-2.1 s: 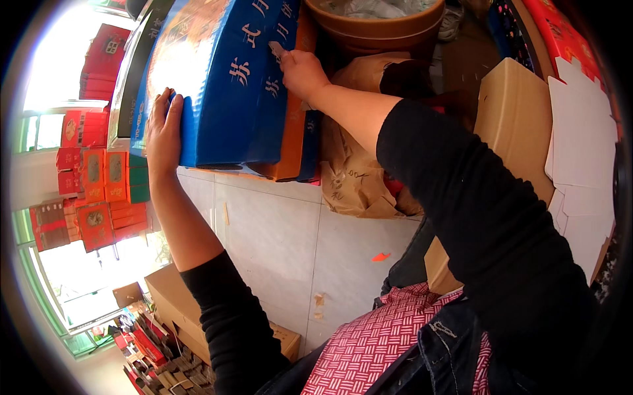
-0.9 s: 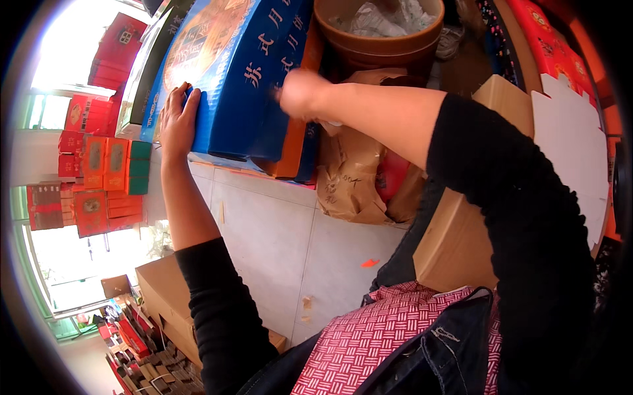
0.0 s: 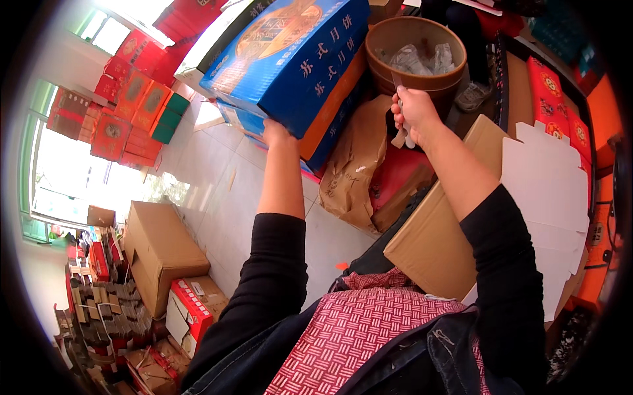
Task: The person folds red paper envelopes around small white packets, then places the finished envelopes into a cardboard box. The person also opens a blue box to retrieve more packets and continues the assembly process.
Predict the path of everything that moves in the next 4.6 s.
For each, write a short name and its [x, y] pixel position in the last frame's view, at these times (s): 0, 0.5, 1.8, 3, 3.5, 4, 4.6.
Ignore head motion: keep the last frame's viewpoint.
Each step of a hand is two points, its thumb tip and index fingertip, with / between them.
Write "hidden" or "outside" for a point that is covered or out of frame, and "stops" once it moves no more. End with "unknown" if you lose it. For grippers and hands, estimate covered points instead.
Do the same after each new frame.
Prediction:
blue cardboard box lid: [287, 64] [294, 52] [221, 17] [207, 22] [218, 185] [265, 194] [265, 194]
cardboard tray of white packets: hidden hidden [298, 51] [285, 57] [328, 77] [318, 74] [274, 58]
small folding knife: [402, 107] [403, 105] [406, 110] [357, 120] hidden hidden [362, 104]
left hand: [268, 116]/[280, 113] [246, 96]/[264, 93] [194, 47]/[190, 47] [159, 41]/[150, 32] [238, 254]/[245, 251] [270, 238]/[260, 241] [243, 94]/[227, 87]
right hand: [400, 87]/[395, 99] [401, 90]/[397, 107] [396, 96]/[394, 110] [337, 76]/[338, 85] [413, 72]/[396, 79] [387, 61]/[377, 69] [358, 97]/[352, 100]

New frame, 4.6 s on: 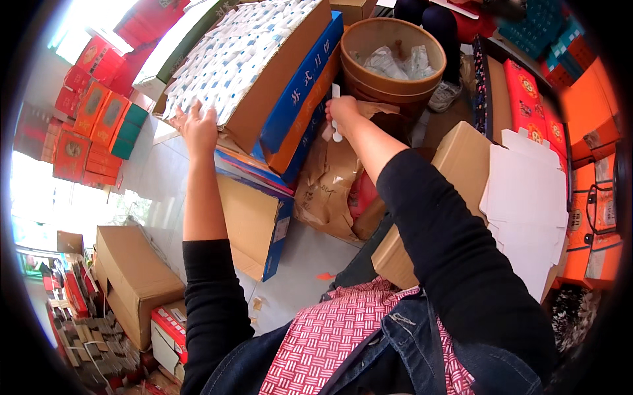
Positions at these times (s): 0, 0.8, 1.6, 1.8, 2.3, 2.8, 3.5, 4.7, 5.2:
small folding knife: [336, 112] [318, 108] [402, 95] [401, 114] [394, 111] [392, 108] [417, 77] [501, 58] hidden
left hand: [209, 106]/[192, 98] [201, 113]/[193, 99] [269, 138]/[270, 133] [258, 145]/[258, 140] [359, 124]/[367, 134] [373, 116]/[371, 120] [364, 102]/[365, 105] [215, 118]/[199, 126] [228, 97]/[214, 97]
right hand: [332, 104]/[325, 108] [317, 107]/[312, 113] [388, 63]/[381, 70] [391, 85]/[384, 93] [398, 86]/[388, 86] [394, 102]/[387, 107] [415, 70]/[413, 76] [504, 50]/[502, 44] [495, 45]/[495, 38]

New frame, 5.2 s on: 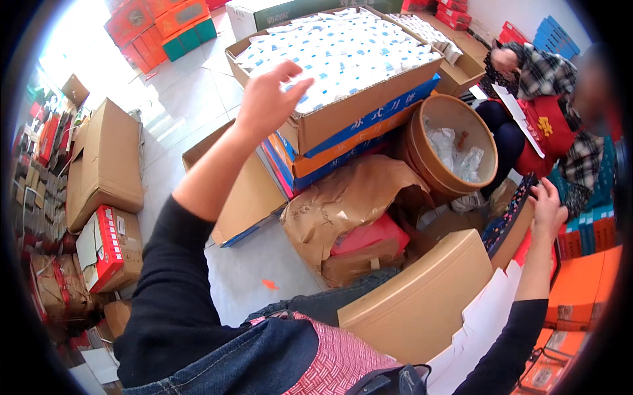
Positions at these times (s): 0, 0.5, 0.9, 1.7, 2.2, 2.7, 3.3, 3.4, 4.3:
small white packet: hidden [318, 93] [291, 41] [446, 358] stops
red and white paper envelope: [480, 326] [480, 326] [480, 326] [465, 358] [425, 367] [413, 388] [406, 393] stops
left hand: [305, 82]/[291, 73] [321, 80]/[308, 77] [282, 48]/[290, 44] [425, 379]/[430, 374] outside [448, 388]/[449, 381] [447, 391]/[452, 384] stops
right hand: [540, 187]/[544, 181] [494, 296]/[499, 283] [482, 384]/[484, 377] outside [483, 379]/[496, 372] outside [465, 394]/[472, 375] [466, 394]/[473, 375] outside/[469, 380]

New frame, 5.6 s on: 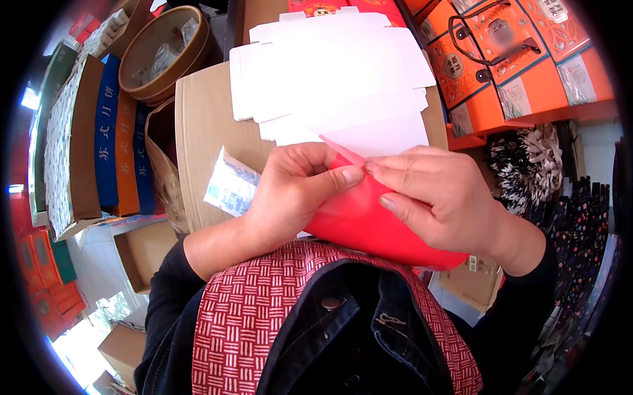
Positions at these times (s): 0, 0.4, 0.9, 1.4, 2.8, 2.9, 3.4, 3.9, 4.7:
red and white paper envelope: [376, 215] [384, 215] [387, 219] [361, 128] [327, 117] [326, 116] [328, 115] [320, 117] [363, 138]
left hand: [355, 167]/[361, 172] [359, 167]/[362, 173] [352, 165]/[355, 169] [360, 7]/outside [354, 176]/[349, 147] [355, 176]/[349, 146] [353, 174]/[350, 147] [351, 180]/[346, 145] [279, 138]/[279, 101]
right hand: [392, 197]/[379, 170] [400, 189]/[393, 177] [403, 176]/[389, 163] [426, 184]/[432, 123] [386, 151]/[384, 121] [382, 150]/[380, 121] [387, 174]/[382, 135] [370, 182]/[370, 145] [382, 158]/[400, 106]

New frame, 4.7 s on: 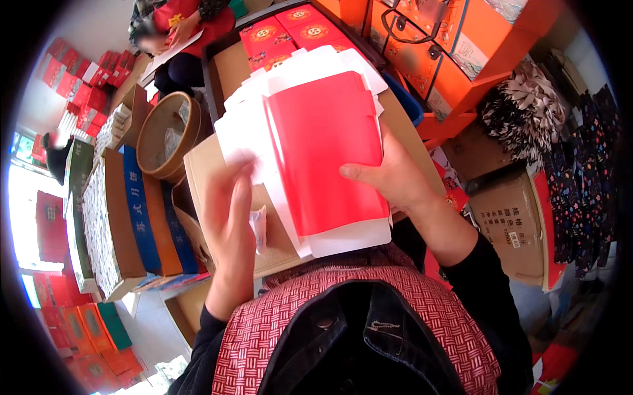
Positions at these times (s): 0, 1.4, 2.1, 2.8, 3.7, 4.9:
red and white paper envelope: [324, 158] [302, 190] [309, 194] [309, 196] [307, 184] [305, 188]
left hand: [249, 181]/[242, 154] [320, 103]/[307, 112] [328, 101]/[317, 113] [328, 100]/[320, 111] [252, 115]/[227, 101] [314, 110]/[299, 117]
right hand: [343, 168]/[350, 118] [333, 144]/[326, 131] [325, 142]/[329, 140] [335, 135]/[319, 133] [329, 149]/[330, 136] [332, 137]/[325, 134]

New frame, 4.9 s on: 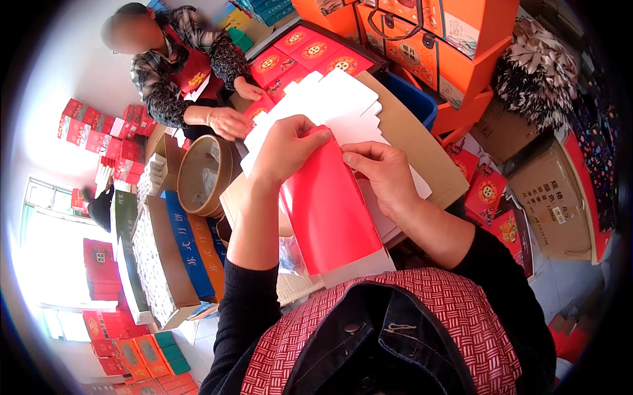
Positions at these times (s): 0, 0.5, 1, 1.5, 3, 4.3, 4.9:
red and white paper envelope: [331, 205] [329, 210] [328, 212] [324, 220] [333, 214] stops
left hand: [326, 132]/[315, 141] [323, 136]/[317, 142] [326, 137]/[322, 135] [328, 148]/[324, 147] [287, 175]/[288, 163] [282, 170]/[261, 145] [284, 171]/[267, 143]
right hand: [346, 154]/[341, 152] [338, 156]/[338, 146] [335, 157]/[319, 159] [332, 168]/[323, 165] [351, 147]/[337, 133] [298, 147]/[295, 146] [289, 152]/[286, 154]

